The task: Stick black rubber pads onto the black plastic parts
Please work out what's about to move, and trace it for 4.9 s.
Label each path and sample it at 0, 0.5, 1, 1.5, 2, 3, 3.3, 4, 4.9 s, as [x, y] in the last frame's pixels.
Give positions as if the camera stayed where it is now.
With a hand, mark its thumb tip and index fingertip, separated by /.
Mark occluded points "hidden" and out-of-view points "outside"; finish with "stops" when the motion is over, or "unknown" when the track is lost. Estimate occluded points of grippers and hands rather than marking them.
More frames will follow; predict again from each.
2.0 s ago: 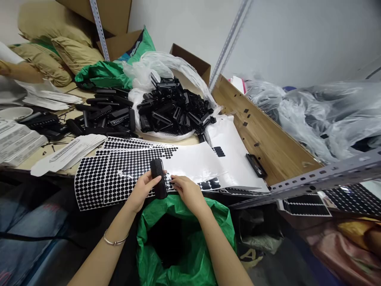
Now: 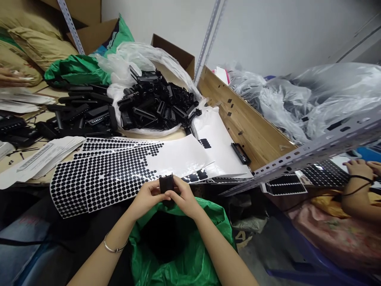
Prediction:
black plastic part: [167, 189] [157, 175] [153, 171] [153, 171] [153, 173] [157, 176] [158, 178] [169, 192] [165, 196]
small strip of black rubber pads: hidden hidden hidden hidden hidden hidden hidden [178, 176] [188, 175]
left hand: [173, 195]/[173, 189] [157, 173]/[160, 168] [154, 173]/[154, 164] [154, 174]/[153, 163] [155, 176]/[154, 165] [160, 178]/[158, 168] [161, 180]/[161, 170] [169, 195]/[171, 180] [168, 195]/[172, 180]
right hand: [163, 191]/[162, 185] [206, 172]/[207, 171] [200, 177]/[199, 170] [200, 178]/[200, 170] [203, 174]/[202, 172] [207, 171]/[206, 173] [202, 173]/[199, 175] [182, 177]/[185, 174] [188, 174]/[189, 176]

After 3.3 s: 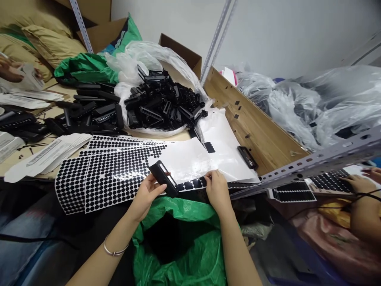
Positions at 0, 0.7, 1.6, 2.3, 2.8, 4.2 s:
black plastic part: [164, 179] [175, 194] [170, 198] [165, 179] [164, 179] [154, 176]
small strip of black rubber pads: hidden [183, 179] [193, 178] hidden hidden hidden
left hand: [167, 182]/[166, 171] [174, 198]/[176, 182] [173, 197]/[177, 181] [167, 182]/[160, 164] [168, 181]/[160, 164] [159, 178]/[150, 163]
right hand: [207, 176]/[204, 178] [188, 179]/[191, 177] [194, 176]/[195, 178] [175, 187]/[174, 191] [174, 187]/[174, 190] [167, 194]/[165, 183]

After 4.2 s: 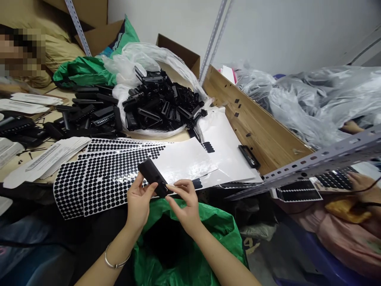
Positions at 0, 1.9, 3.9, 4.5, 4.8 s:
black plastic part: [154, 178] [178, 178] [171, 179] [174, 170] [171, 169]
left hand: [158, 180]/[149, 166] [167, 186]/[168, 181] [166, 190]/[165, 187] [169, 182]/[173, 182] [169, 179]/[173, 179]
right hand: [167, 196]/[165, 186] [172, 191]/[170, 175] [171, 192]/[168, 176] [169, 187]/[169, 173] [172, 181]/[167, 172]

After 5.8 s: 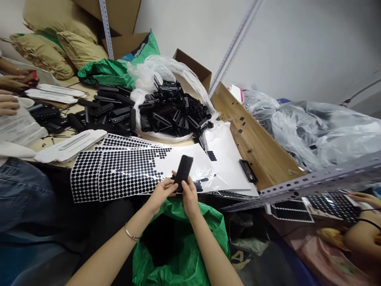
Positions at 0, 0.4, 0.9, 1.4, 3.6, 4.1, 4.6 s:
black plastic part: [183, 172] [188, 199] hidden hidden hidden hidden hidden
small strip of black rubber pads: hidden [155, 164] [154, 164] [163, 178] hidden hidden hidden
left hand: [181, 183]/[180, 185] [161, 170]/[155, 158] [170, 176]/[168, 167] [163, 167]/[155, 156] unknown
right hand: [181, 180]/[179, 176] [187, 209]/[184, 196] [184, 224]/[165, 210] [173, 137]/[171, 131] unknown

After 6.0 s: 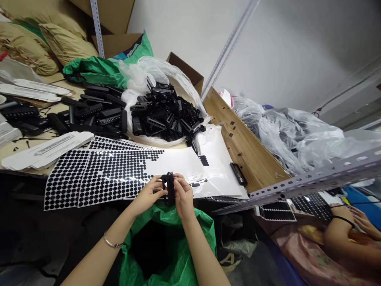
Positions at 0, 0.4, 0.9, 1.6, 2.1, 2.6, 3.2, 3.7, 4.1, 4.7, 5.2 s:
black plastic part: [169, 188] [169, 189] [168, 187] [165, 191] [169, 199] [167, 191] [150, 172] [149, 172] [149, 172] [147, 171] [156, 174]
left hand: [170, 190]/[169, 193] [171, 190]/[169, 193] [168, 190]/[167, 193] [165, 192]/[167, 194] [169, 199]/[170, 202] [166, 192]/[170, 190] [152, 175]/[150, 172] [154, 181]/[151, 172] [152, 173]/[150, 171] [149, 169]/[147, 171] [159, 176]/[159, 174]
right hand: [175, 180]/[173, 182] [174, 180]/[173, 183] [171, 181]/[171, 184] [169, 182]/[173, 188] [173, 183]/[168, 182] [168, 186]/[168, 176] [155, 155]/[154, 155] [155, 155]/[154, 157] [156, 155]/[153, 156] [158, 155]/[158, 156] [162, 176]/[160, 179]

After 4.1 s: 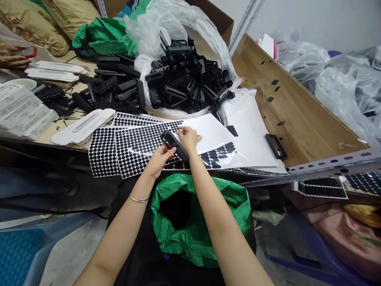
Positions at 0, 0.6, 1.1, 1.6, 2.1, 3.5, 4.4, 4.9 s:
black plastic part: [175, 146] [172, 146] [182, 148] [183, 148] [185, 149] [185, 216] hidden hidden
black plastic part: hidden hidden hidden hidden hidden hidden [171, 122] [165, 141]
left hand: [178, 147]/[175, 145] [174, 143]/[172, 146] [186, 150]/[184, 148] [186, 150]/[185, 148] [187, 152]/[186, 150] [155, 137]/[163, 141] [162, 139]/[154, 126] [167, 140]/[167, 141]
right hand: [178, 130]/[176, 131] [182, 128]/[182, 130] [189, 150]/[187, 153] [190, 149]/[187, 151] [189, 152]/[190, 156] [192, 224]/[181, 214] [167, 128]/[171, 128] [182, 150]/[180, 146]

